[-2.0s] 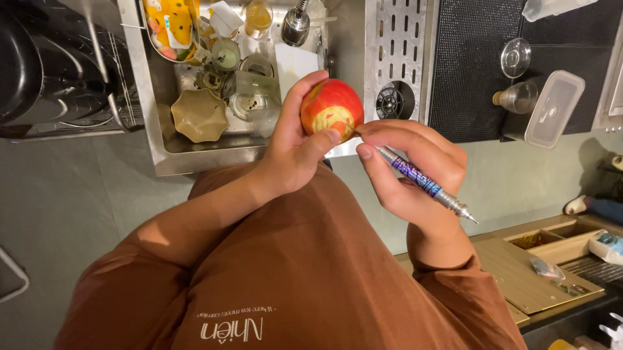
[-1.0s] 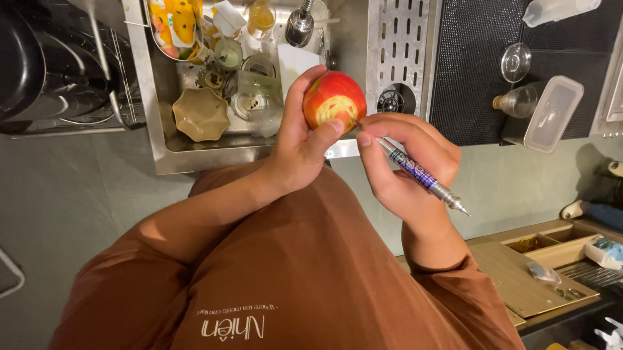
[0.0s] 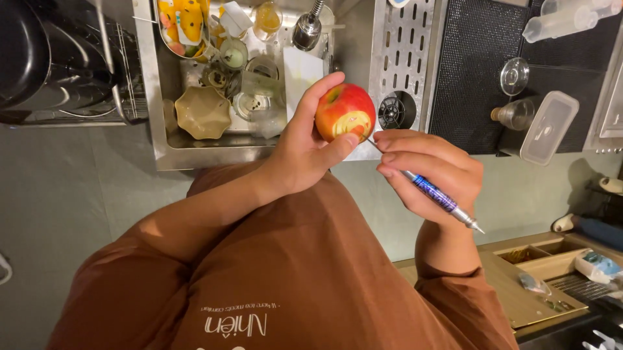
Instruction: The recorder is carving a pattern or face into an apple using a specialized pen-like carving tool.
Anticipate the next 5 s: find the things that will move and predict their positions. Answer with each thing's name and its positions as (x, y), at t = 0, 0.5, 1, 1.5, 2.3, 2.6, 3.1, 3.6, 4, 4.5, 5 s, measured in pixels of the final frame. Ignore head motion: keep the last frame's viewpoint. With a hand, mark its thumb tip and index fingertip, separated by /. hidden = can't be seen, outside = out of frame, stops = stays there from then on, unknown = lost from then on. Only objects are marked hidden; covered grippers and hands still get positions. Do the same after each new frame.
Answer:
pen-like carving knife with iridescent grip: (426, 187) (423, 184) (422, 182) (418, 181) (410, 181) (405, 185) (410, 185) (422, 171) (433, 156) (428, 152) (415, 190)
left hand: (351, 140)/(339, 78) (354, 143)/(343, 81) (352, 144)/(341, 81) (351, 141)/(339, 80) (350, 132)/(337, 78) (349, 133)/(336, 80) (347, 131)/(334, 80) (351, 142)/(338, 80) (355, 154)/(346, 83) (352, 150)/(341, 77) (350, 156)/(337, 84)
right hand: (378, 160)/(389, 156) (376, 160)/(381, 156) (374, 156)/(381, 150) (371, 150)/(383, 145) (369, 145)/(381, 143) (368, 145)/(379, 144) (377, 151)/(392, 147) (383, 152)/(391, 145) (400, 155)/(399, 147) (406, 153)/(402, 141) (379, 168)/(392, 163)

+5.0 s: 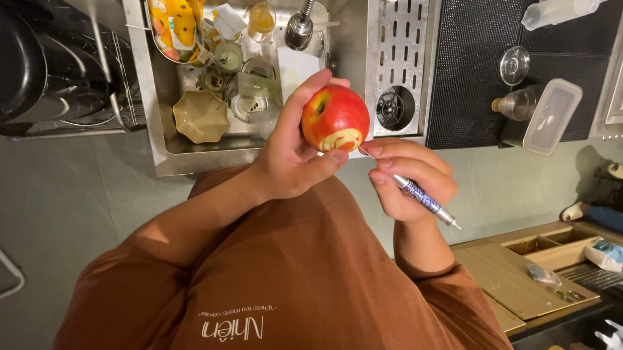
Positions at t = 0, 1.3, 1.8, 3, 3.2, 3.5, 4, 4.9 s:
red carved apple: (335, 119) (329, 101) (322, 102) (327, 112) stops
pen-like carving knife with iridescent grip: (409, 188) (388, 159) (416, 135) (402, 176) (403, 175) (399, 175) (406, 170) (409, 161)
left hand: (342, 156)/(326, 83) (333, 135)/(314, 65) (324, 123)/(318, 69) (334, 144)/(323, 72) (332, 144)/(324, 72) (332, 143)/(324, 72) (332, 139)/(323, 74) (336, 145)/(327, 74)
right hand: (371, 167)/(384, 161) (341, 134)/(370, 125) (393, 104)/(402, 95) (359, 158)/(368, 149) (360, 156)/(368, 149) (357, 154)/(367, 147) (368, 151)/(374, 146) (368, 146)/(374, 140)

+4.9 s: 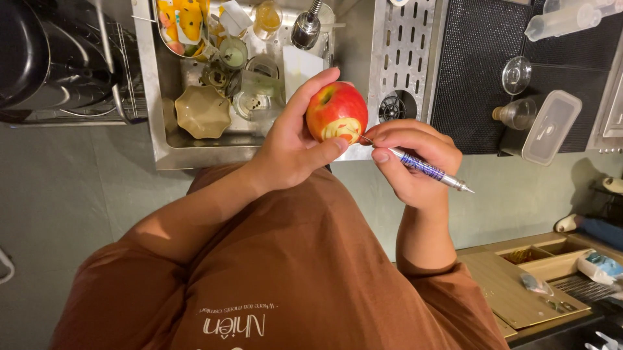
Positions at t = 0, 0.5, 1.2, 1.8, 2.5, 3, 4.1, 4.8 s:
red carved apple: (337, 113) (337, 110) (329, 101) (328, 99) (321, 97) (334, 100) (337, 111) (336, 111)
pen-like carving knife with iridescent grip: (415, 163) (414, 152) (434, 150) (388, 145) (388, 112) (424, 122) (395, 185) (401, 180)
left hand: (342, 145)/(336, 74) (341, 143)/(334, 71) (339, 136)/(318, 63) (335, 122)/(319, 62) (304, 101)/(314, 60) (325, 106)/(333, 78) (345, 143)/(332, 83) (345, 140)/(330, 88)
right hand: (374, 147)/(381, 142) (392, 150)/(390, 139) (430, 150)/(418, 127) (348, 122)/(372, 123) (365, 104)/(374, 97) (431, 109)/(410, 102) (364, 160)/(366, 156) (365, 153)/(372, 147)

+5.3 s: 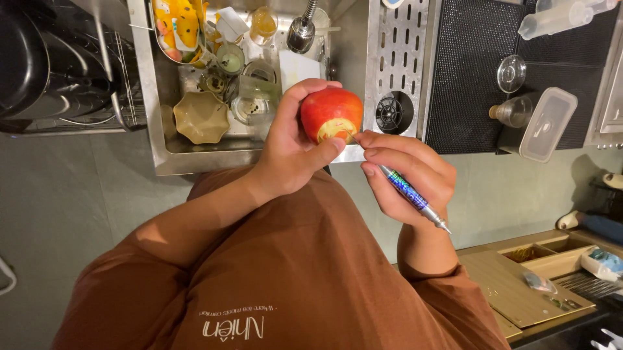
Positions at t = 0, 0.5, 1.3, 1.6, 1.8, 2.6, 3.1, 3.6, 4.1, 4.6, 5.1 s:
pen-like carving knife with iridescent grip: (401, 185) (402, 190) (439, 166) (430, 174) (434, 169) (436, 163) (442, 175) (439, 196) (393, 211) (384, 206) (409, 208)
left hand: (339, 143)/(327, 87) (337, 139)/(324, 85) (329, 134)/(314, 72) (333, 141)/(321, 76) (330, 134)/(323, 81) (316, 127)/(331, 81) (332, 149)/(321, 79) (340, 153)/(332, 85) (336, 141)/(327, 84) (338, 141)/(323, 87) (338, 147)/(324, 92)
right hand: (364, 156)/(372, 153) (373, 162)/(386, 154) (407, 148)/(410, 129) (380, 160)/(386, 144) (386, 153)/(393, 141) (405, 152)/(401, 141) (406, 169)/(407, 151) (390, 183)/(400, 164) (364, 183)/(377, 173) (359, 176)/(373, 167) (378, 187)/(391, 172)

